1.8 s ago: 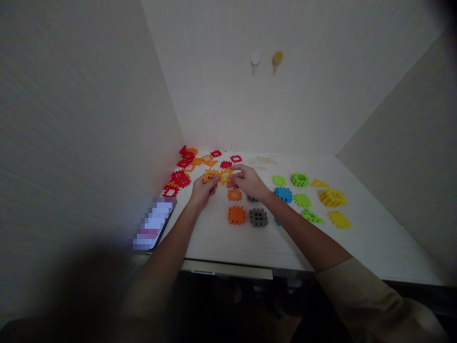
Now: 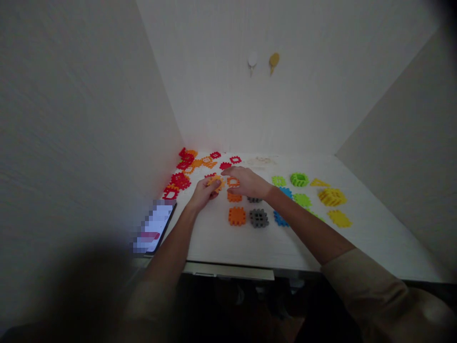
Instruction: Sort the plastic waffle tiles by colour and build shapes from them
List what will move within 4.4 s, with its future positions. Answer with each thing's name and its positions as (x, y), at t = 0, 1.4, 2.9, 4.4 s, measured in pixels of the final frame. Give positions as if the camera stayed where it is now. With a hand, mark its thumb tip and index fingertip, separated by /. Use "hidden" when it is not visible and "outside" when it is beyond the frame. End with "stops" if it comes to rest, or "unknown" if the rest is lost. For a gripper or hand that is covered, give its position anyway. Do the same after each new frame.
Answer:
orange lattice square tile: (216, 183) (234, 187) (235, 192) (235, 192)
left hand: (220, 182)/(219, 185) (225, 193)/(222, 179) (221, 187)/(218, 183) (232, 172)/(233, 164)
right hand: (230, 190)/(222, 177) (238, 194)/(235, 184) (236, 183)/(237, 180) (246, 164)/(243, 159)

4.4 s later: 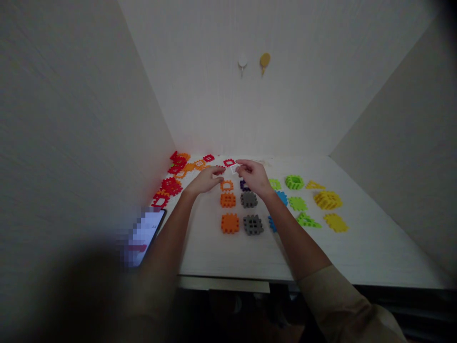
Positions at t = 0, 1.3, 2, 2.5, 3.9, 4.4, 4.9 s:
orange square frame tile: (227, 186) (231, 175) (227, 172) (227, 169) (230, 171) (231, 172) (231, 175)
right hand: (238, 168)/(235, 163) (237, 169)/(238, 168) (237, 171)/(234, 165) (237, 171)/(234, 167) (236, 173)/(232, 170) (233, 179)/(229, 174) (232, 181)/(230, 182)

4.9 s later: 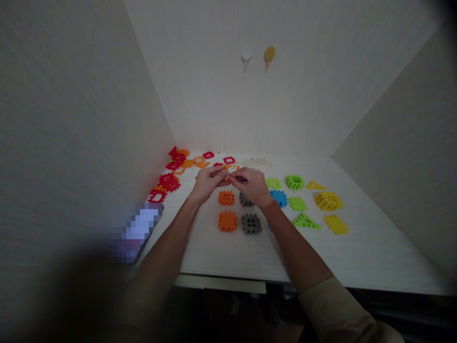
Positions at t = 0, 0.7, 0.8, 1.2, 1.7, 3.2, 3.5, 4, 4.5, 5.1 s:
orange square frame tile: (231, 172) (230, 173) (230, 172) (228, 172) (229, 174) (231, 173) (227, 172) (227, 180) stops
left hand: (227, 173)/(227, 169) (228, 176)/(226, 169) (228, 176)/(225, 169) (230, 175)/(228, 169) (230, 174)/(227, 171) (233, 183)/(232, 167) (228, 181)/(227, 171) (227, 186)/(228, 180) (227, 186)/(228, 184) (199, 163)/(199, 161)
right hand: (231, 179)/(229, 180) (231, 180)/(228, 180) (231, 180)/(227, 180) (236, 172)/(231, 168) (234, 174)/(230, 174) (236, 171)/(236, 163) (242, 166)/(241, 162) stops

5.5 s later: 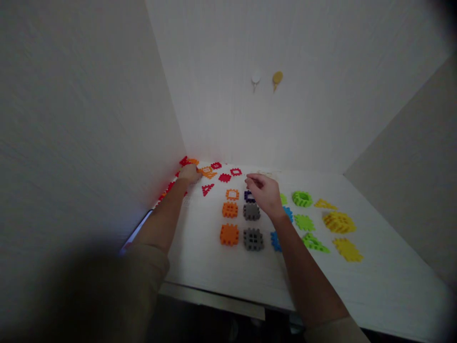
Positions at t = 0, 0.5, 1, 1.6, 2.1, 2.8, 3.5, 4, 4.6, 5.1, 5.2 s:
solid orange square tile: (197, 166) (197, 163) (230, 178) (229, 191) (229, 231) stops
left hand: (202, 174)/(197, 173) (199, 166)/(198, 168) (224, 175)/(225, 178) (223, 192)/(222, 185) (225, 241)/(227, 223) (225, 247)/(227, 227) (225, 245)/(225, 227) (200, 205)/(198, 198) (210, 179)/(209, 179) stops
right hand: (249, 180)/(245, 177) (247, 182)/(243, 180) (240, 187)/(242, 175) (231, 201)/(231, 185) (236, 241)/(231, 226) (235, 246)/(232, 230) (235, 246)/(233, 229) (263, 271)/(260, 253) (263, 290)/(260, 281) stops

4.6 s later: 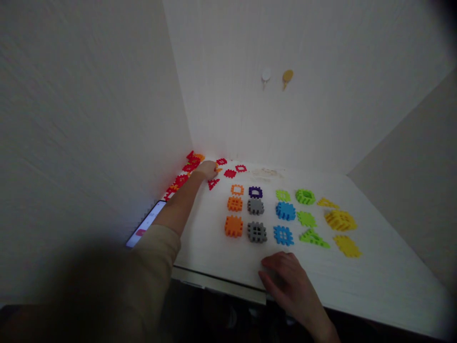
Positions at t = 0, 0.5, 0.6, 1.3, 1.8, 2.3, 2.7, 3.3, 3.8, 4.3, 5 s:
orange triangle tile: (218, 171) (219, 173) (219, 172) (216, 201) (213, 224) (212, 230) (213, 225) stops
orange square tile with white label: (213, 166) (213, 166) (213, 166) (213, 166) (213, 166) (213, 166) (213, 166) (213, 166) (213, 166) (216, 164) (223, 179)
left hand: (216, 174)/(214, 174) (217, 177)/(215, 175) (218, 176)/(215, 175) (222, 197)/(219, 198) (217, 223)/(215, 215) (215, 231)/(212, 219) (218, 234)/(215, 220) (216, 233)/(212, 213) (212, 173)/(212, 167) (212, 171)/(215, 165) (220, 187)/(223, 175)
right hand: (265, 277)/(262, 269) (266, 275)/(264, 268) (265, 275)/(264, 267) (266, 273)/(264, 267) (267, 272)/(264, 266) (266, 271)/(264, 265) (266, 271)/(264, 265) (266, 271)/(264, 265) (266, 271)/(264, 266) (266, 269)/(264, 266) (268, 238)/(264, 232)

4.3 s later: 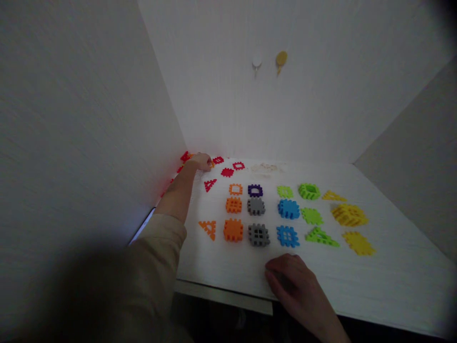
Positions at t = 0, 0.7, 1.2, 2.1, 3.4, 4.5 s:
orange square tile with white label: (211, 164) (216, 182) (225, 195) (227, 187) (227, 189) (227, 194)
left hand: (208, 170)/(211, 164) (215, 189)/(218, 176) (225, 194)/(225, 183) (225, 188)/(222, 185) (200, 180)/(201, 180) (226, 201)/(226, 185)
right hand: (272, 277)/(269, 273) (271, 244)/(266, 237) (234, 189)/(230, 179) (231, 188)/(228, 178) (237, 188)/(236, 180) (234, 194)/(232, 191)

